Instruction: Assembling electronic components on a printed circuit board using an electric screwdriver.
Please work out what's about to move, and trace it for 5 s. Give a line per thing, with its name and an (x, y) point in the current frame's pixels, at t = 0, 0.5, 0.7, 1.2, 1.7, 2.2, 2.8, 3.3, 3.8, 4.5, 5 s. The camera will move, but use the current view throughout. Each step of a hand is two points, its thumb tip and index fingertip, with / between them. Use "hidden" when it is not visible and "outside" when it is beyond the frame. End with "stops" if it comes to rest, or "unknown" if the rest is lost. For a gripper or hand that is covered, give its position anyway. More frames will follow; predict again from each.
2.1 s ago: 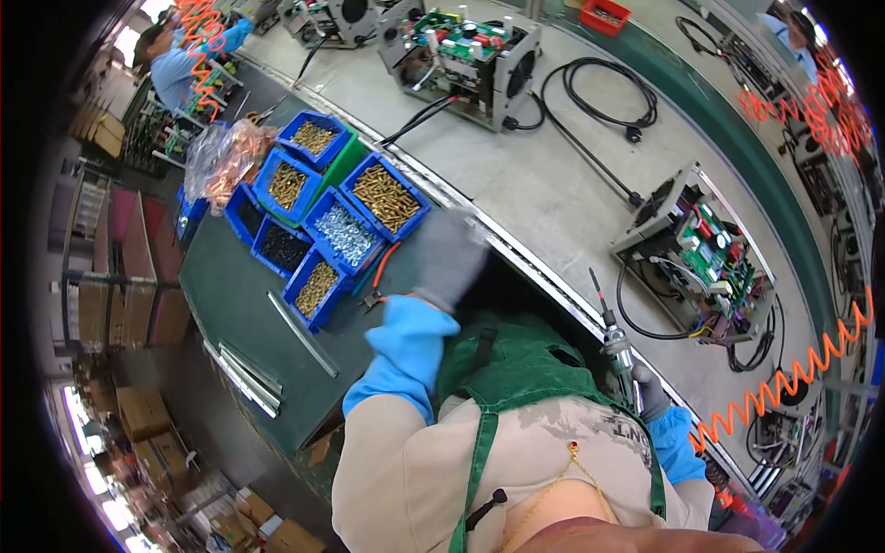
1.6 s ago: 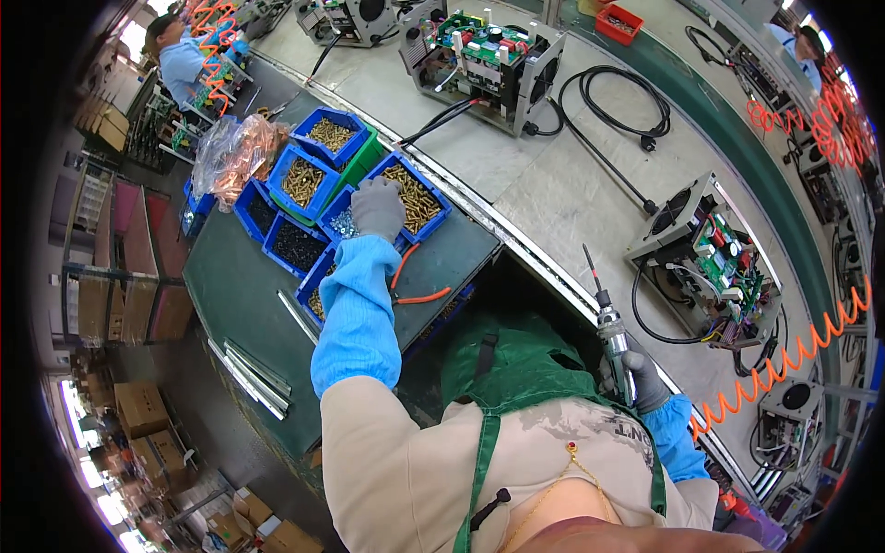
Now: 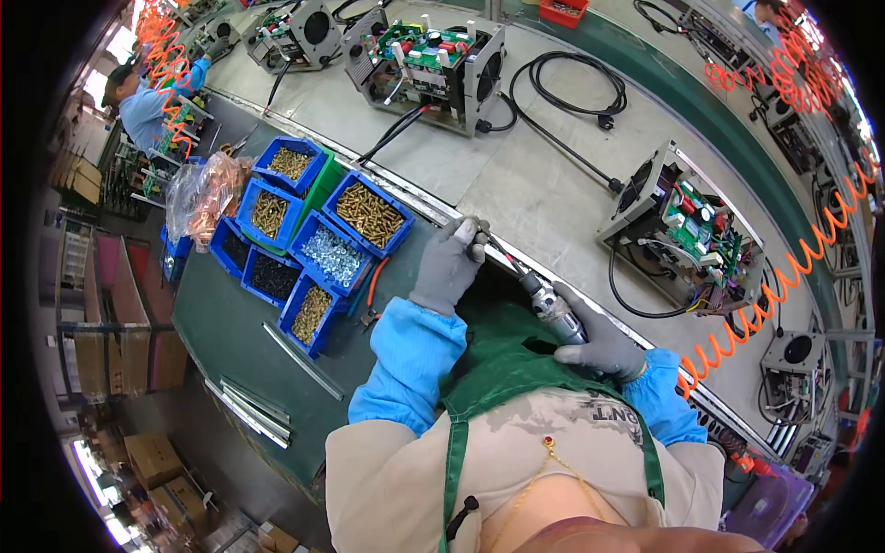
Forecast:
silver pneumatic screwdriver: (556, 311) (556, 313) (555, 308) (565, 294) (583, 293) (712, 355) (727, 422) (699, 415) (672, 394) (662, 368) (669, 366)
long silver metal strip: (301, 361) (301, 361) (301, 361) (297, 361) (263, 352) (600, 220) (711, 245) (709, 247) stops
small brass screw: (485, 236) (477, 225) (473, 221) (494, 205) (521, 195) (666, 256) (786, 330) (760, 320) hidden hidden hidden
left hand: (467, 223)/(475, 219) (474, 230)/(490, 231) (436, 245)/(451, 235) (307, 366)/(309, 369) (272, 358)/(277, 354) (529, 224)/(547, 209) (692, 244)/(706, 239) (691, 246)/(703, 240) (695, 249)/(712, 247) stops
right hand: (560, 360)/(556, 288) (569, 355)/(554, 286) (569, 351)/(554, 285) (576, 327)/(569, 265) (596, 330)/(590, 268) (688, 399)/(720, 332) (715, 453)/(730, 409) (676, 451)/(710, 403) (655, 428)/(683, 379) (646, 397)/(673, 356) (664, 397)/(669, 355)

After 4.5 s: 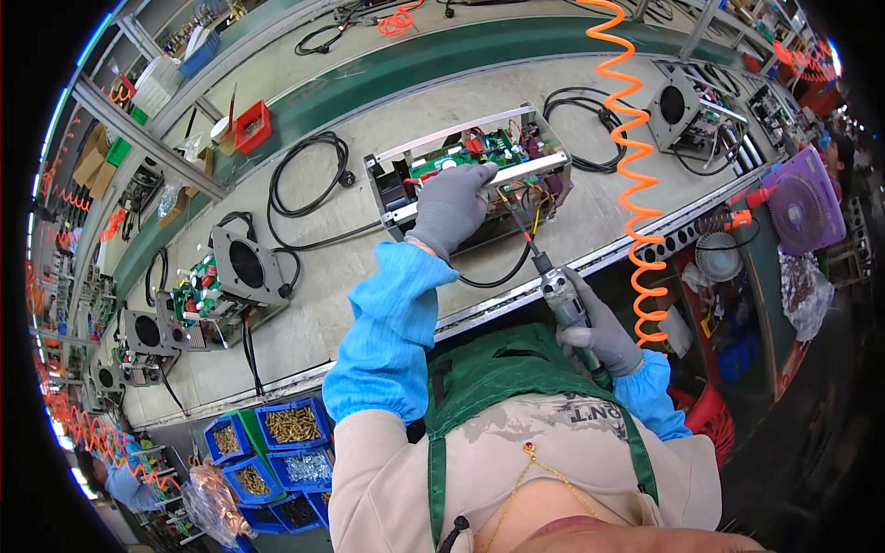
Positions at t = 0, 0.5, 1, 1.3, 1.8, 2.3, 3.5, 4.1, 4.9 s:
left hand: (481, 185)/(494, 170) (484, 187)/(496, 172) (486, 185)/(499, 168) (487, 210)/(492, 181) (299, 458)/(294, 463) (295, 464)/(291, 468) (435, 255)/(444, 238) (480, 175)/(484, 171) (485, 195)/(484, 179)
right hand: (570, 338)/(565, 272) (578, 328)/(557, 281) (575, 302)/(561, 264) (578, 305)/(563, 268) (586, 304)/(559, 288) (579, 308)/(550, 289) (572, 312)/(547, 292) (570, 315)/(544, 290) (565, 318)/(541, 284)

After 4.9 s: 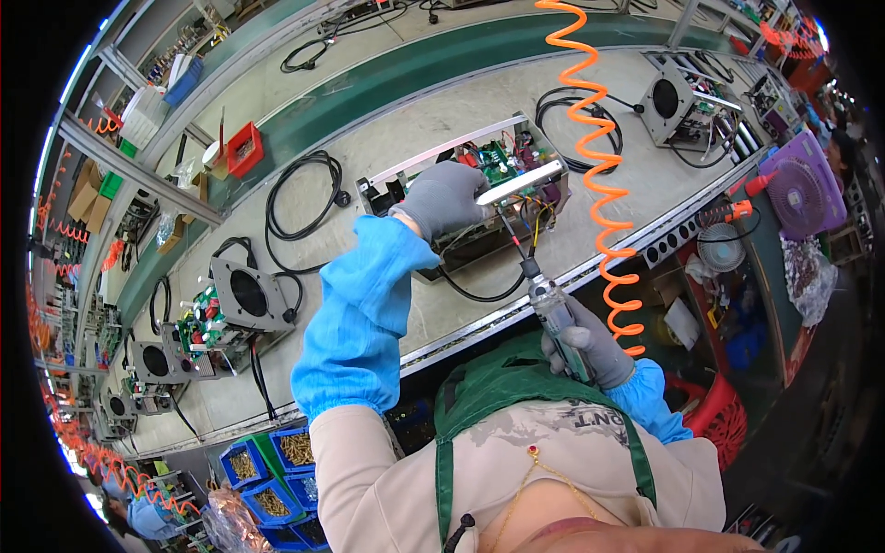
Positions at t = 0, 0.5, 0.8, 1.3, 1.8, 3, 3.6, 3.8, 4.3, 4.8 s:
silver pneumatic screwdriver: (550, 306) (547, 307) (544, 305) (545, 302) (541, 300) (473, 348) (473, 349) (466, 366) (471, 355) (469, 360)
small brass screw: hidden hidden hidden hidden hidden hidden hidden (353, 349) (368, 336) (361, 349)
left hand: (481, 210)/(480, 193) (482, 206)/(482, 195) (462, 186)/(447, 192) (390, 194)/(400, 219) (402, 212)/(407, 211) (308, 442)/(304, 438) (302, 419)/(301, 416) (345, 361)/(344, 351) (361, 340)/(355, 322) (356, 353)/(356, 335)
right hand: (569, 334)/(544, 297) (555, 340)/(553, 280) (559, 335)/(553, 281) (560, 332)/(554, 276) (557, 332)/(549, 280) (497, 353)/(481, 349) (497, 361)/(478, 349) (495, 389)/(471, 365) stops

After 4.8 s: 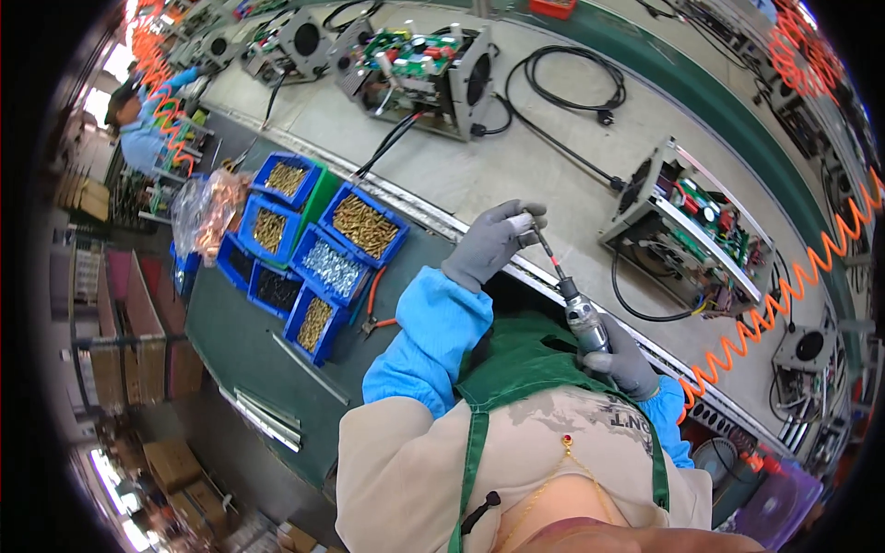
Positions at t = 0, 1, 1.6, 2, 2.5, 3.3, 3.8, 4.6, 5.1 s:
silver pneumatic screwdriver: (585, 324) (622, 337) (628, 339) (613, 327) (628, 323) (628, 323) (627, 323) stops
small brass screw: (530, 221) (604, 223) (667, 228) hidden hidden hidden hidden hidden hidden
left hand: (522, 218)/(533, 208) (311, 232)/(313, 222) (677, 191)/(674, 189) (684, 185)/(678, 188) (682, 188)/(678, 186) (672, 208)/(672, 204) (656, 213)/(663, 204) stops
right hand: (587, 363)/(579, 324) (617, 375)/(610, 333) (614, 365)/(617, 339) (598, 339)/(592, 332) (621, 341)/(609, 323) (626, 344)/(611, 323) (623, 345)/(623, 312) (600, 352)/(644, 310) (595, 350)/(642, 310)

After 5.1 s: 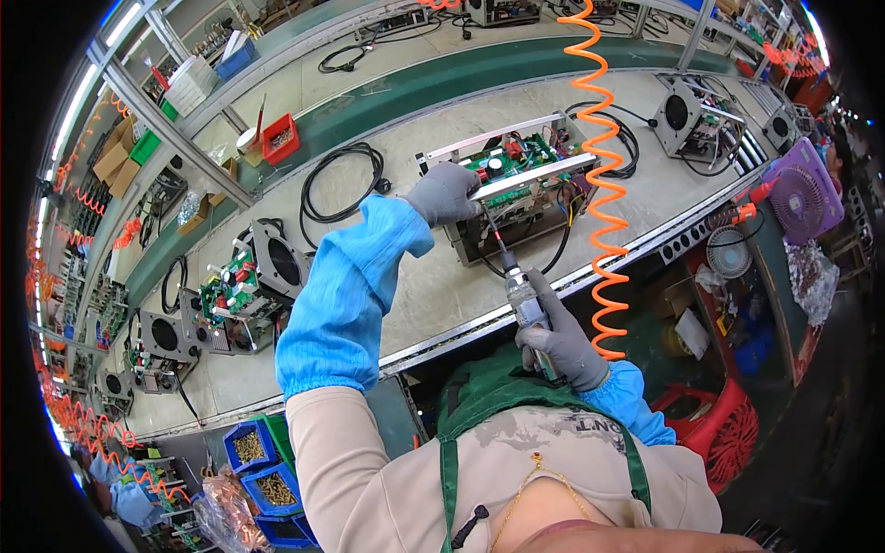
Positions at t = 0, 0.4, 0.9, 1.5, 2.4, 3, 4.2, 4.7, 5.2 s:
silver pneumatic screwdriver: (526, 301) (522, 302) (523, 298) (544, 312) (478, 271) (479, 282) (585, 188) (638, 177) (699, 110)
left hand: (474, 210)/(470, 194) (476, 213)/(476, 190) (491, 159)/(487, 165) (528, 253)/(528, 203) (398, 367)/(393, 360) (333, 512)/(319, 517) (313, 520)/(311, 526) (419, 325)/(411, 318) (405, 330)/(389, 321)
right hand: (529, 338)/(531, 274) (522, 337)/(528, 275) (530, 335)/(531, 272) (554, 348)/(553, 281) (457, 295)/(448, 277) (467, 312)/(449, 287) (556, 212)/(543, 165) (605, 204)/(596, 153) (689, 133)/(676, 90)

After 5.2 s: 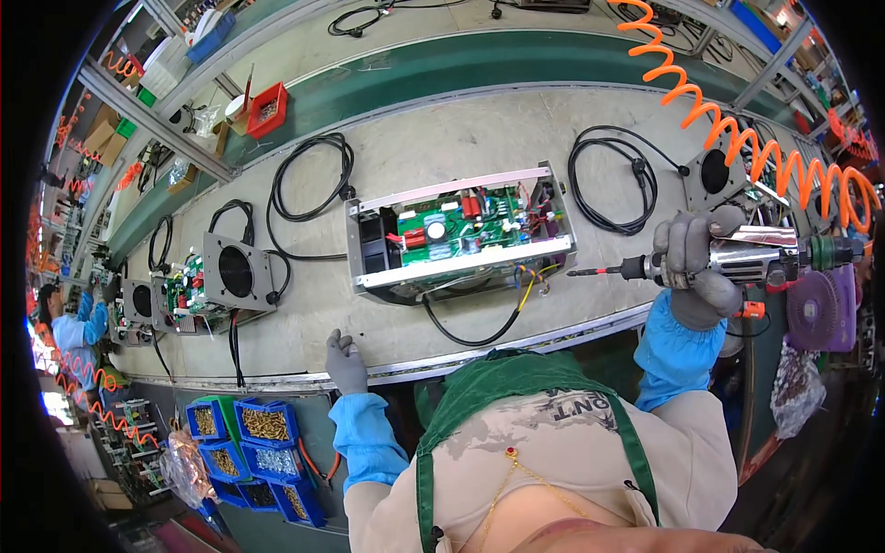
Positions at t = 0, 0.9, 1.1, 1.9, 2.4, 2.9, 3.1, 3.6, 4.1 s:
silver pneumatic screwdriver: (736, 260) (721, 177) (720, 177) (718, 168) (726, 175) (734, 176) (733, 170) (710, 141) (693, 139)
left hand: (350, 345)/(337, 332) (495, 237)/(509, 221) (494, 232)/(502, 215) (456, 225)/(452, 210) (469, 236)/(462, 221) (505, 210)/(513, 194) (509, 185)/(511, 178) (522, 178)/(516, 179) (525, 178)/(517, 179)
right hand: (704, 284)/(718, 214) (715, 189)/(706, 120) (713, 188)/(704, 126) (715, 174)/(703, 121) (730, 176)/(718, 128) (735, 178)/(726, 133) (733, 172)/(726, 125) (682, 140)/(685, 88) (657, 135)/(659, 80)

